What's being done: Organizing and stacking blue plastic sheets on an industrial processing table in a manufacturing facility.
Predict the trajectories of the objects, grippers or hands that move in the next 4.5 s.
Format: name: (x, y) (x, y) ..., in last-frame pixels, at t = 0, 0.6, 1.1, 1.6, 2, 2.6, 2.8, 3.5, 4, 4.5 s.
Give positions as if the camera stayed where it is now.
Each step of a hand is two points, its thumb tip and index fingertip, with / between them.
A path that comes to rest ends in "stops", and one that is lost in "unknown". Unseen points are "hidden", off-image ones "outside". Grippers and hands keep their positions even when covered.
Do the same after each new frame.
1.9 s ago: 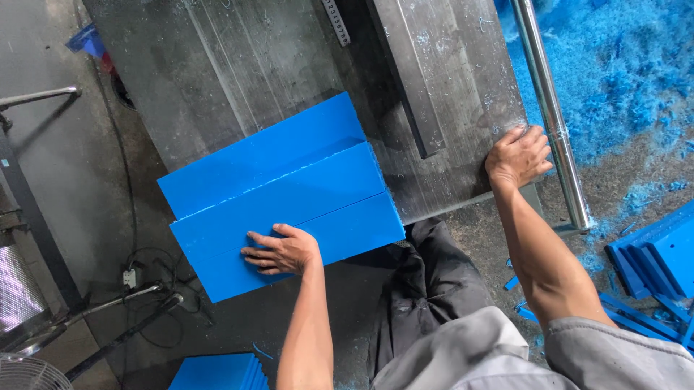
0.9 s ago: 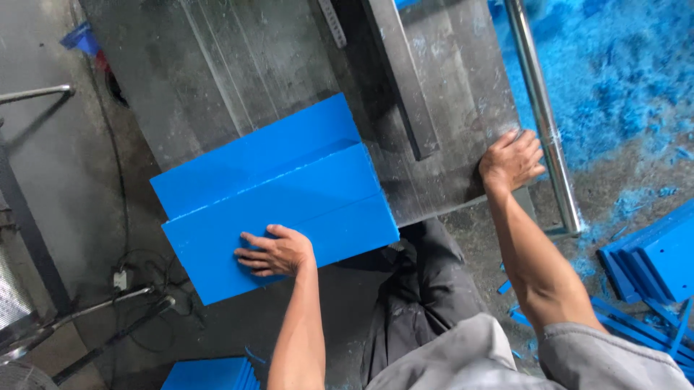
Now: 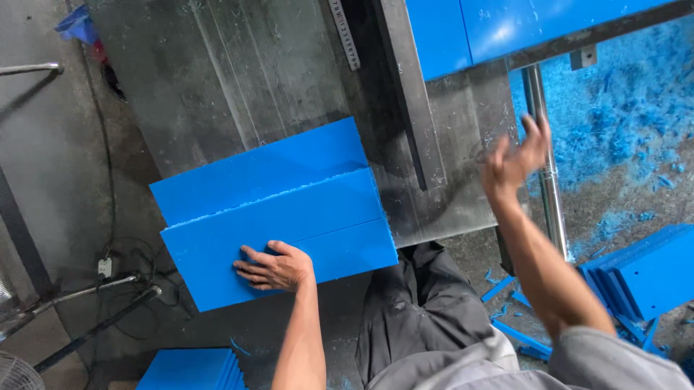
narrow blue plastic sheet: (438, 36) (435, 43) (440, 55) (442, 69) (451, 108) (462, 153) (467, 156) (326, 178) (233, 199) (242, 203)
left hand: (271, 242)/(241, 247) (271, 246)/(241, 252) (272, 246)/(241, 251) (272, 247)/(242, 252) (270, 247)/(241, 252) (268, 243)/(239, 249) (270, 243)/(240, 248) (274, 249)/(246, 254) (272, 253)/(247, 257) (267, 256)/(242, 261)
right hand: (505, 135)/(521, 115) (419, 39)/(419, 13) (427, 66)/(424, 42) (433, 92)/(429, 68) (445, 150)/(443, 127) (432, 198)/(475, 162) (443, 200)/(481, 158) (394, 230)/(392, 171) (288, 176)/(251, 145) (250, 190)/(232, 164)

